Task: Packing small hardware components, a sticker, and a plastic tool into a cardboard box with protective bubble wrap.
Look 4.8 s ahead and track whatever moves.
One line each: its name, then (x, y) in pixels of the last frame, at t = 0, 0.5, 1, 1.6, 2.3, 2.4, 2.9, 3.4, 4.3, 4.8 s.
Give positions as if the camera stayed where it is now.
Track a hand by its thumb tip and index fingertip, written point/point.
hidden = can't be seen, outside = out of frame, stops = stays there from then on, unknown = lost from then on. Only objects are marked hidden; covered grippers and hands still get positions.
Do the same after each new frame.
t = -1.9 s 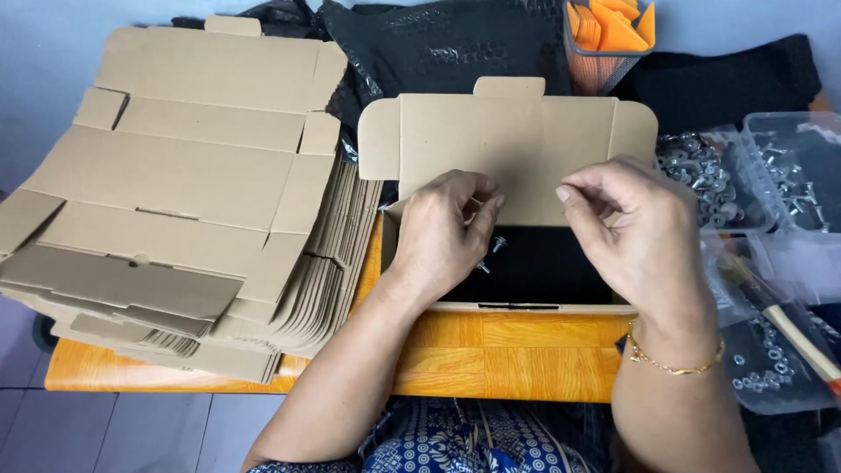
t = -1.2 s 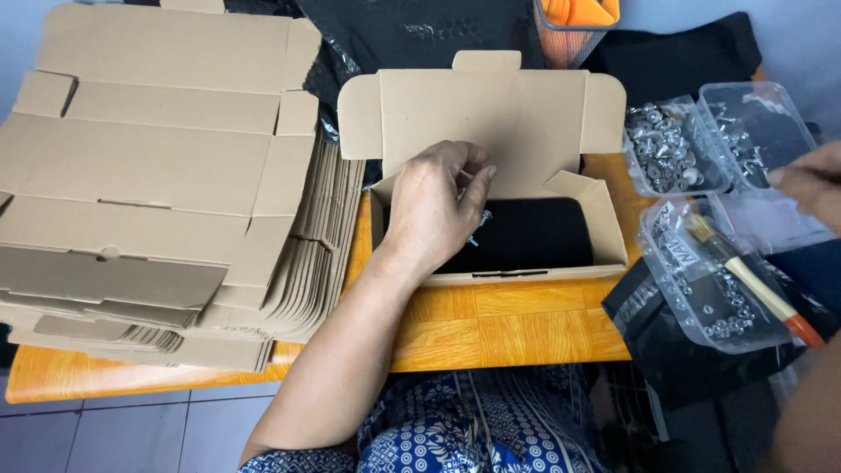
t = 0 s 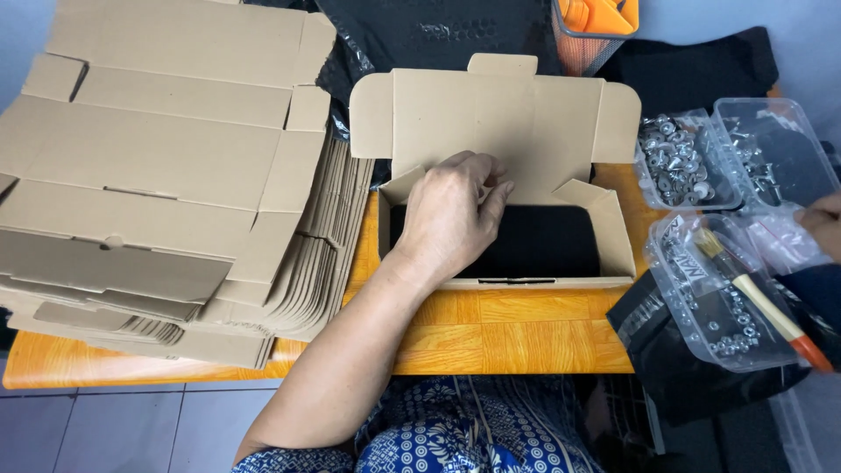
small clear zip bag: (786, 236) (640, 212) (540, 198) (474, 137) (468, 178) (469, 182) (477, 190) (492, 181) (484, 189) (483, 174)
left hand: (502, 188)/(493, 188) (533, 191)/(529, 191) (525, 185)/(520, 195) (468, 144)/(465, 157) (472, 131)/(455, 161) (476, 133)/(459, 165) (478, 151)/(461, 177) (500, 224)/(489, 156) (494, 204)/(474, 178) (491, 190)/(470, 171)
right hand: (798, 209)/(800, 221) (670, 201)/(637, 204) (550, 171)/(536, 190) (462, 179)/(470, 171) (458, 158)/(462, 189) (463, 161)/(469, 190) (470, 187)/(472, 181) (488, 177)/(479, 183) (491, 182)/(479, 190) (482, 189)/(486, 197)

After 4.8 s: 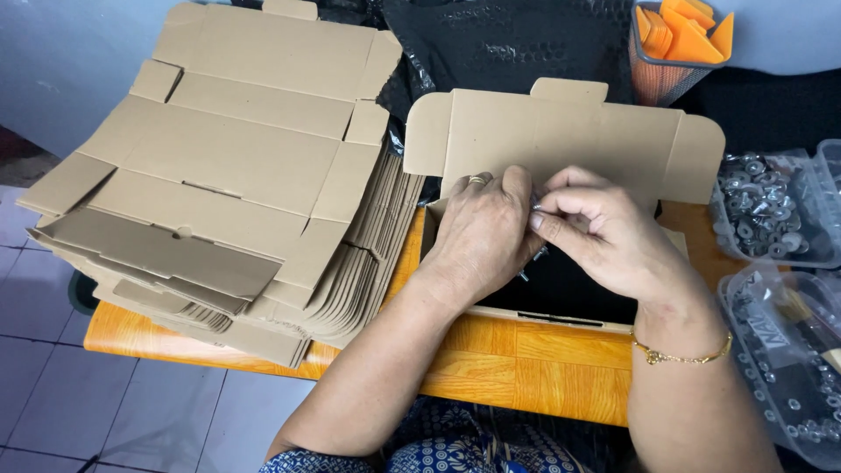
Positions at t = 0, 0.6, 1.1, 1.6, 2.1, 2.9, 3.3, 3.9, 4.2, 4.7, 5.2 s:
small clear zip bag: (535, 206) (533, 214) (537, 217) (539, 222) (508, 186) (525, 194) (533, 215) (544, 189) (571, 191) (574, 190) (567, 198)
small silver screw: (540, 252) (541, 252) (561, 207) hidden hidden hidden hidden hidden hidden hidden hidden
left hand: (541, 223)/(521, 201) (531, 211)/(517, 204) (544, 226)/(519, 207) (551, 235)/(525, 206) (549, 199)/(514, 177) (533, 211)/(520, 176) (555, 229)/(537, 192) (580, 235)/(545, 184) (558, 250)/(546, 224) (561, 251)/(548, 230) (580, 242)/(560, 217)
right hand: (532, 222)/(535, 230) (547, 263)/(557, 260) (563, 218)/(560, 213) (546, 214)/(538, 189) (571, 210)/(566, 213) (575, 176)/(590, 165) (531, 196)/(543, 197) (561, 184)/(569, 205) (609, 160)/(612, 177) (609, 157)/(612, 175) (586, 177)/(599, 195)

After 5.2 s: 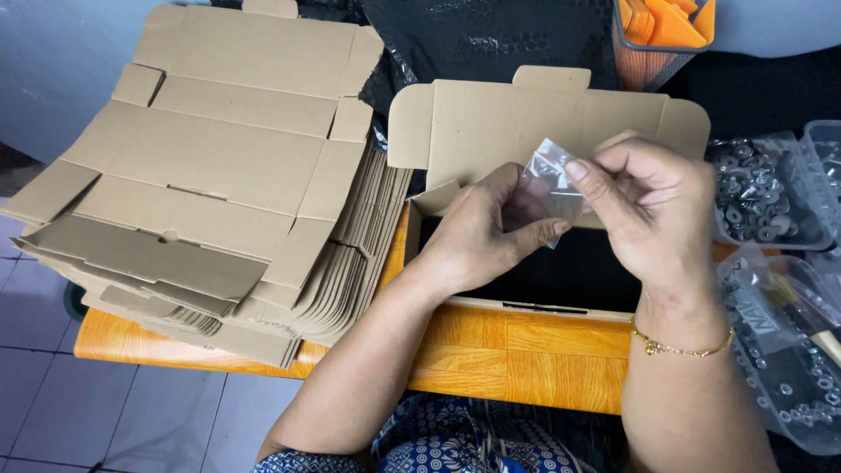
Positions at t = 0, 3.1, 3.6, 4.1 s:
small clear zip bag: (551, 187) (550, 214) (529, 204) (517, 200)
left hand: (565, 230)/(545, 206) (544, 228)/(543, 218) (536, 204)/(534, 203) (538, 204)/(524, 206)

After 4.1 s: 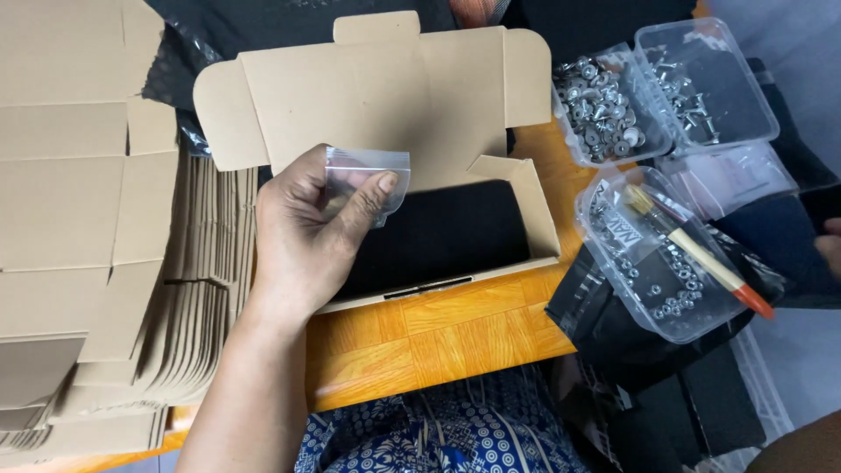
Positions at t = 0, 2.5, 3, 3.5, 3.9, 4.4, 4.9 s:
small clear zip bag: (367, 183) (390, 203) (394, 207) (402, 222) (400, 220) (381, 219) (405, 210)
black and white NAWRI sticker: hidden hidden hidden (676, 151) (487, 153) (391, 180) (454, 104)
left hand: (391, 182)/(377, 188) (411, 199)/(399, 206) (413, 203)/(406, 208) (422, 215)/(421, 218) (426, 220)/(419, 222) (400, 192)/(394, 203) (417, 209)/(411, 198)

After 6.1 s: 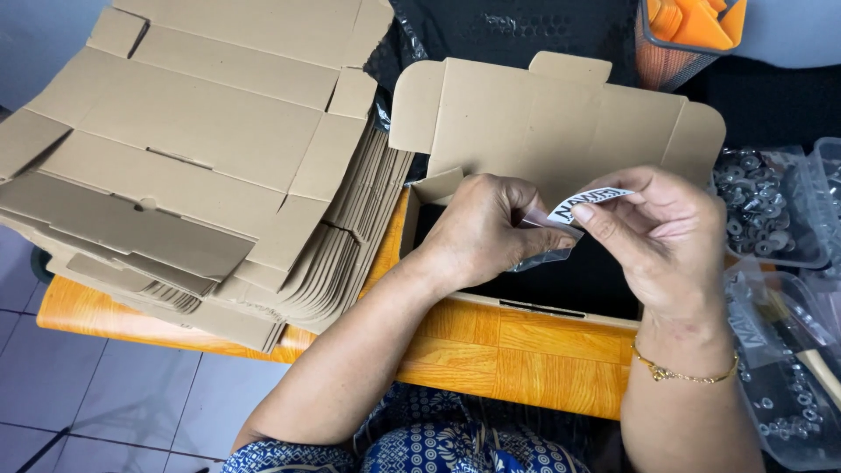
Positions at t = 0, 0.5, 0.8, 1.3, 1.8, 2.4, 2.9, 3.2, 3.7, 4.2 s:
small clear zip bag: (547, 243) (541, 245) (542, 246) (538, 251) (545, 247) (540, 235) (550, 231) (548, 231) (540, 219) (552, 204)
black and white NAWRI sticker: (590, 201) (589, 209) (590, 210) (580, 220) (592, 212) (582, 211) (586, 212) (564, 223) (544, 219) (557, 212)
left hand: (570, 243)/(551, 238) (572, 242)/(553, 235) (572, 240)/(555, 236) (568, 244)/(550, 236) (568, 234)/(561, 226) (554, 206)/(563, 211) (562, 209)/(567, 212) (563, 206)/(567, 209) (550, 190)/(552, 198) (561, 201)/(557, 184)
right hand: (576, 211)/(589, 192) (575, 220)/(583, 202) (578, 220)/(585, 203) (563, 226)/(568, 220) (569, 231)/(573, 215) (570, 226)/(571, 211) (597, 202)/(604, 185) (569, 204)/(581, 195) (564, 203)/(555, 192) (580, 191)/(585, 173)

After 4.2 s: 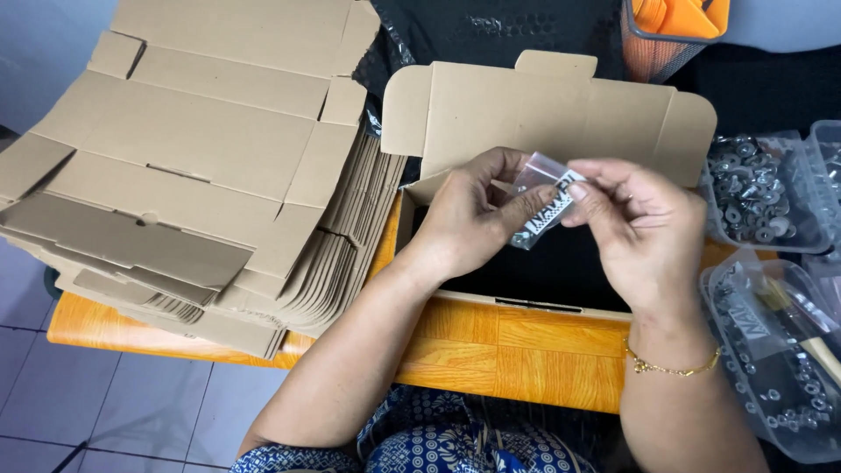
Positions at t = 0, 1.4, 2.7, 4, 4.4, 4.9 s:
small clear zip bag: (543, 200) (540, 205) (546, 194) (548, 213) (551, 223) (556, 231)
black and white NAWRI sticker: (548, 208) (539, 219) (547, 212) (538, 227) (541, 235) (547, 236)
left hand: (550, 197)/(547, 179) (547, 186)/(556, 213) (557, 197)/(559, 199) (552, 195)/(554, 196) (555, 198)/(556, 207) (561, 210)/(558, 219)
right hand: (570, 185)/(573, 167) (565, 195)/(574, 189) (567, 200)/(577, 197) (562, 208)/(563, 209) (562, 207)/(565, 216) (565, 200)/(570, 211)

